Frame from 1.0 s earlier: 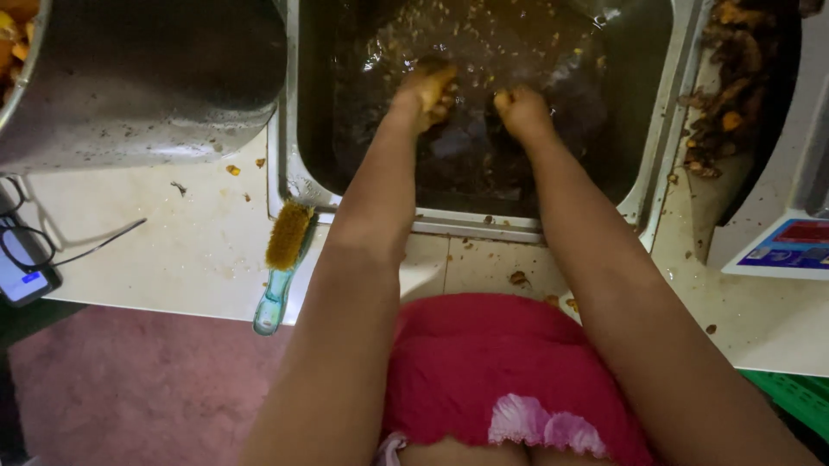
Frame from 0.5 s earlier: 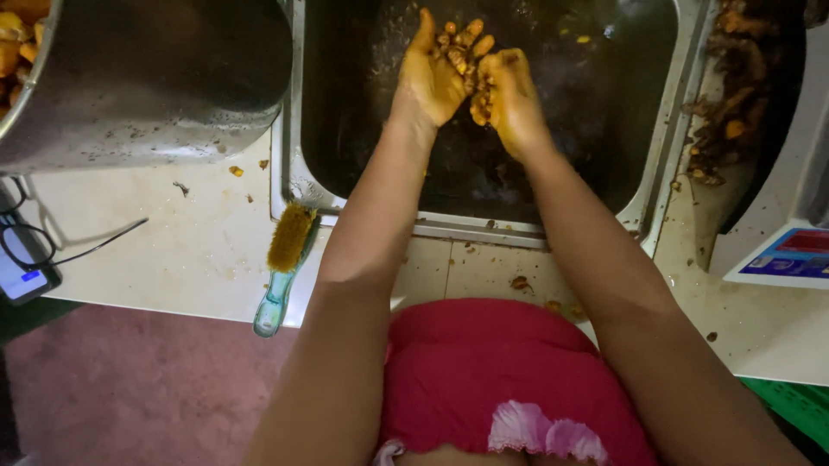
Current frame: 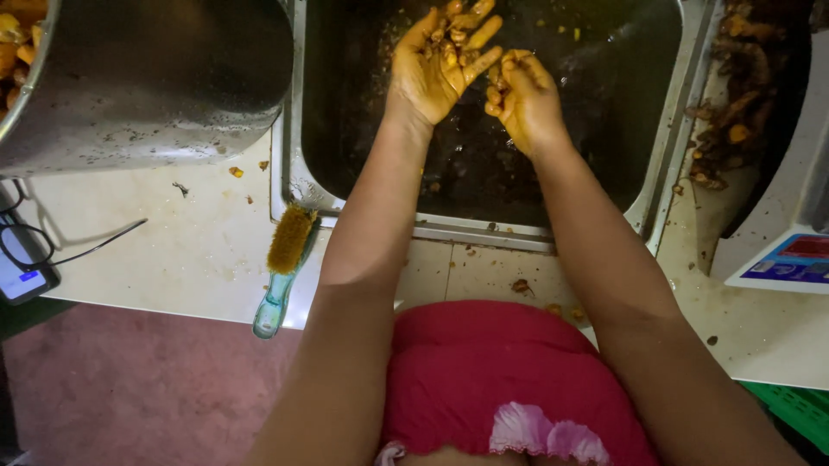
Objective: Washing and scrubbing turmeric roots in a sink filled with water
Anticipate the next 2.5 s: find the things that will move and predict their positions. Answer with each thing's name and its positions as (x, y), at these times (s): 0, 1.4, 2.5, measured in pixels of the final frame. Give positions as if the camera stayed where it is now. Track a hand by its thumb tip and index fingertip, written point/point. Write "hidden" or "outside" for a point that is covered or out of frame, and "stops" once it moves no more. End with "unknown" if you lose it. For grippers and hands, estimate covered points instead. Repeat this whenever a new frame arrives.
handful of turmeric pieces: (453, 34) (466, 82) hidden
handful of turmeric pieces: (497, 88) (509, 95) (513, 82)
left hand: (435, 11)/(458, 7) (479, 49)/(477, 65) (452, 38)/(462, 34)
right hand: (502, 62)/(508, 63) (512, 64)/(510, 81) (549, 44)/(496, 43)

